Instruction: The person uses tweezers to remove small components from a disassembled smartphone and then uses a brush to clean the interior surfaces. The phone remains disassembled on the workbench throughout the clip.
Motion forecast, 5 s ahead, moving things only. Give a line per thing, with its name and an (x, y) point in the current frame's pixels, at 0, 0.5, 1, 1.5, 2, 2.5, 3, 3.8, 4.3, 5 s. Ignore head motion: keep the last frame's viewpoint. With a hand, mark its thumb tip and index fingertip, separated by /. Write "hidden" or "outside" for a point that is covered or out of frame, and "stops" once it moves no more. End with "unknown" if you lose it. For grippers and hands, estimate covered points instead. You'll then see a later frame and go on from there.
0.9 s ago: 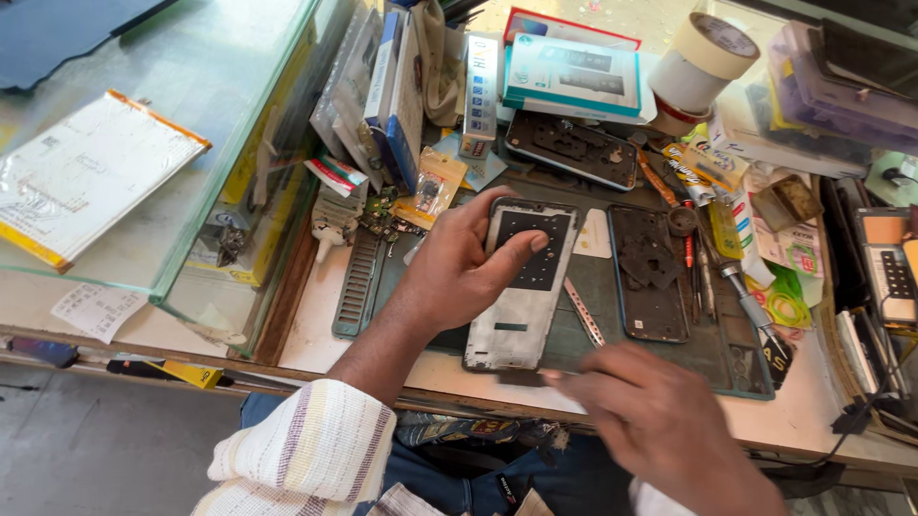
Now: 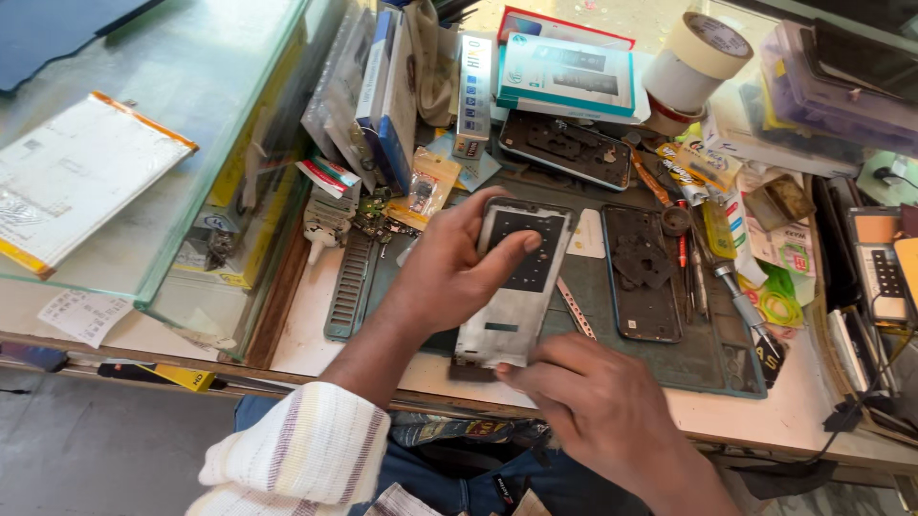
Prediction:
silver and black phone frame: (512, 284) (511, 289) (508, 286) (505, 290) (496, 294) (493, 293) (479, 342) (493, 344) (499, 342) (501, 338)
small black cleaning brush: (502, 374) (543, 380) (515, 378) (539, 383) (636, 385) (627, 393) (559, 404) (472, 381) (488, 383) (465, 374)
left hand: (540, 242)/(532, 209) (528, 243)/(518, 207) (528, 242)/(522, 217) (522, 246)/(514, 214) (511, 240)/(511, 227) (465, 241)/(471, 238) (428, 337)/(419, 316) (445, 345)/(426, 309) (449, 346)/(432, 308) (453, 342)/(433, 309)
right hand: (556, 397)/(531, 378) (567, 402)/(536, 377) (551, 400)/(521, 377) (563, 405)/(533, 377) (628, 399)/(624, 372) (618, 402)/(617, 372) (574, 421)/(563, 396) (518, 407)/(489, 380) (535, 415)/(500, 384) (507, 408)/(480, 378)

